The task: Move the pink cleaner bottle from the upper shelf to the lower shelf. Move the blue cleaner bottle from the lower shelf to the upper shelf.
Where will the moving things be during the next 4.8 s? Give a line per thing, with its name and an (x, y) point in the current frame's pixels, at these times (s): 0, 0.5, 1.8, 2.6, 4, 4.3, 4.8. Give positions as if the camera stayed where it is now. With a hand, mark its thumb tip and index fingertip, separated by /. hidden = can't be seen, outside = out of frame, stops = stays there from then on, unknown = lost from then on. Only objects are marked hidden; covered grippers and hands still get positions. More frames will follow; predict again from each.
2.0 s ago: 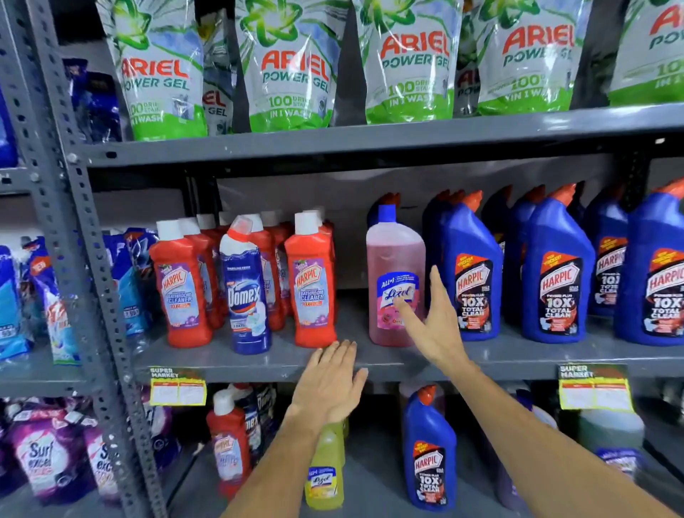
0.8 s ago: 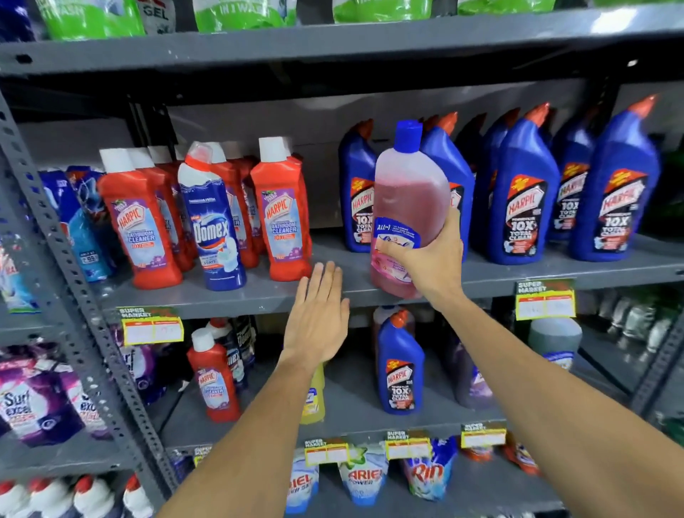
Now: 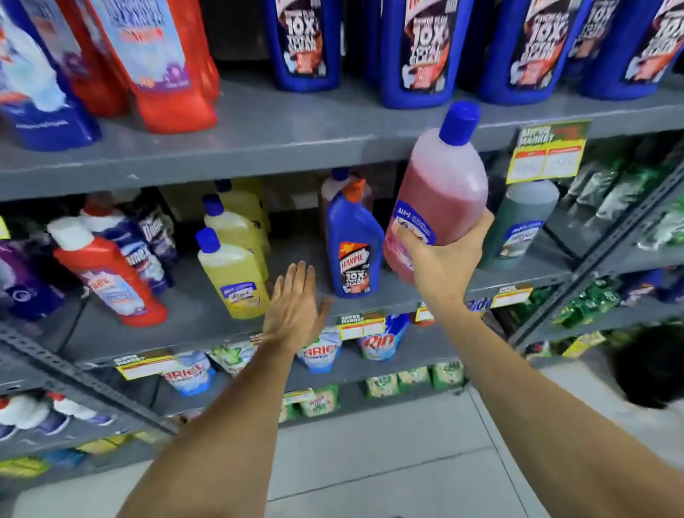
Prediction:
pink Lizol cleaner bottle: (436, 201) (407, 245) (400, 244) stops
blue Harpic bottle with orange cap: (354, 241) (354, 241) (350, 233) (346, 241) outside outside outside
left hand: (329, 294)/(305, 271) (327, 315)/(309, 291) (327, 313)/(308, 290) (327, 313)/(309, 289) (235, 162)/(191, 105) (264, 143)/(240, 111) (256, 137)/(246, 113)
right hand: (399, 226)/(458, 204) (385, 264)/(424, 251) (344, 254)/(364, 228) (332, 264)/(364, 225) (284, 37)/outside outside (290, 108)/(348, 25)

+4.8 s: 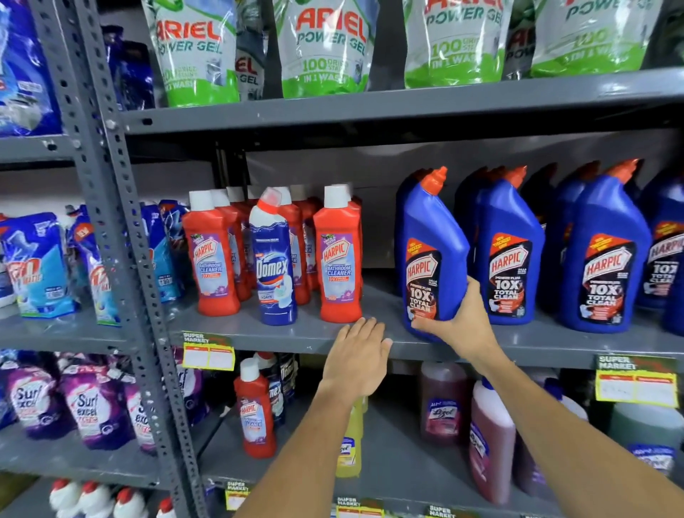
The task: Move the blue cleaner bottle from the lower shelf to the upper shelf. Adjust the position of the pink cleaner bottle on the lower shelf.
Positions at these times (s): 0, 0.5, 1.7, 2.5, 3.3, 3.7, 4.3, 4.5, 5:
pink Lizol cleaner bottle: (492, 440) (492, 440) (492, 440) (492, 440) (494, 421) (467, 427) (454, 424) stops
left hand: (387, 337)/(381, 319) (387, 337)/(379, 318) (386, 338)/(380, 319) (398, 372)/(382, 336) (412, 497)/(398, 465) stops
right hand: (411, 325)/(451, 281) (414, 319)/(447, 286) (422, 315)/(448, 287) (437, 338)/(453, 321) (468, 462)/(503, 458) (455, 483)/(469, 461) (459, 494)/(465, 458) (452, 489)/(460, 454) (457, 481)/(458, 451)

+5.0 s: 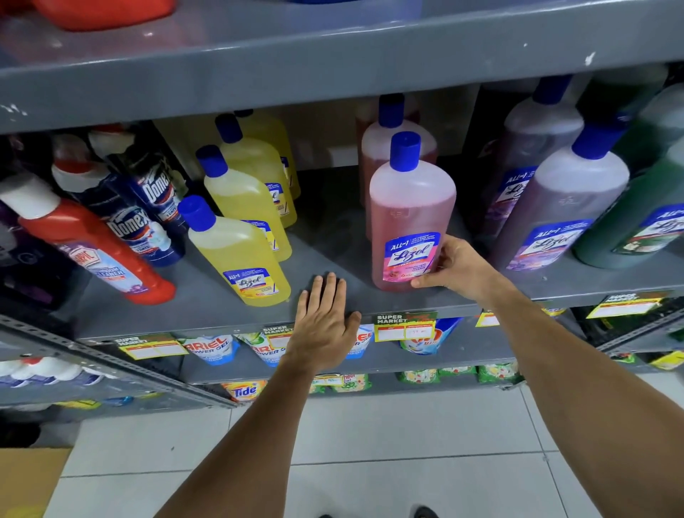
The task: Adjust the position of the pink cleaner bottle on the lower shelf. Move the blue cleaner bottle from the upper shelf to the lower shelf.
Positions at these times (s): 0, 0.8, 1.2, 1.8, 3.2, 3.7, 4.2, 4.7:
dark blue Domex bottle: outside outside outside outside outside (139, 273) (162, 241) (165, 233)
left hand: (354, 312)/(340, 277) (306, 255)/(259, 193) outside outside outside (113, 333)/(96, 303) (126, 334)/(117, 307) (130, 332)/(118, 305)
right hand: (411, 286)/(414, 251) (381, 221)/(399, 162) outside outside outside (125, 305)/(156, 266) (151, 270)/(176, 238) (155, 279)/(185, 242)

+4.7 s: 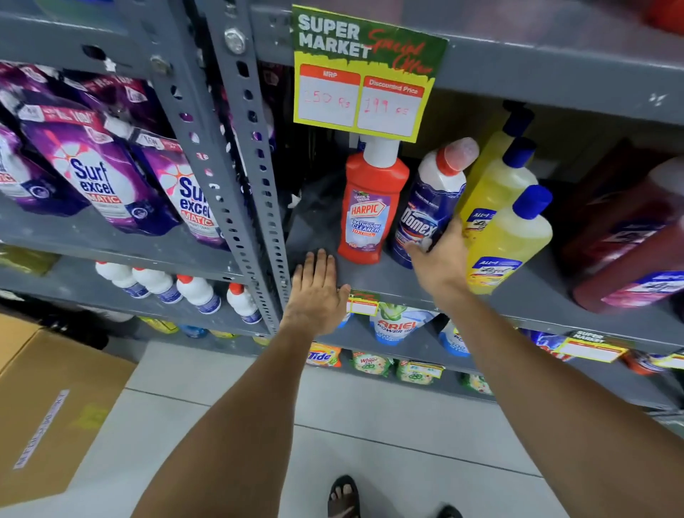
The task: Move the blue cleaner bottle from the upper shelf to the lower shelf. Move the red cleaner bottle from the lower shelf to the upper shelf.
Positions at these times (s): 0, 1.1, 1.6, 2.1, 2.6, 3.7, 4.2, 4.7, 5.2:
red Harpic bottle with white cap: (370, 203) (367, 205) (411, 241) (569, 133) outside outside outside outside outside
left hand: (344, 285)/(326, 255) (338, 283)/(320, 253) (336, 272)/(317, 235) (371, 140)/(306, 27) (446, 22)/outside (433, 30)/outside (433, 30)/outside (437, 27)/outside (432, 32)/outside
right hand: (405, 245)/(436, 218) (347, 226)/(382, 192) (391, 270)/(424, 221) (559, 175)/(672, 54) unknown

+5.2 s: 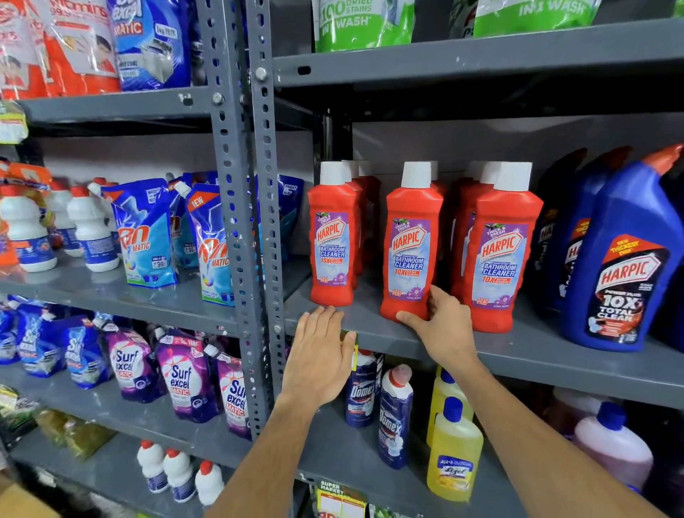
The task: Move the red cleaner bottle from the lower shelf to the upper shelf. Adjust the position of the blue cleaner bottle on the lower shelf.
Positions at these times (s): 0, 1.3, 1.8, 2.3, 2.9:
dark blue Domex bottle: (394, 417) (394, 417) (398, 409) (376, 415) (357, 408)
red Harpic bottle with white cap: (410, 246) (413, 299) stops
left hand: (349, 333)/(339, 313) (342, 462)/(331, 434) (342, 485)/(330, 454) (342, 484)/(323, 451) (340, 485)/(323, 450)
right hand: (394, 314)/(416, 289) (385, 448)/(416, 415) (374, 441)/(400, 422) (362, 450)/(378, 427) (349, 444)/(363, 420)

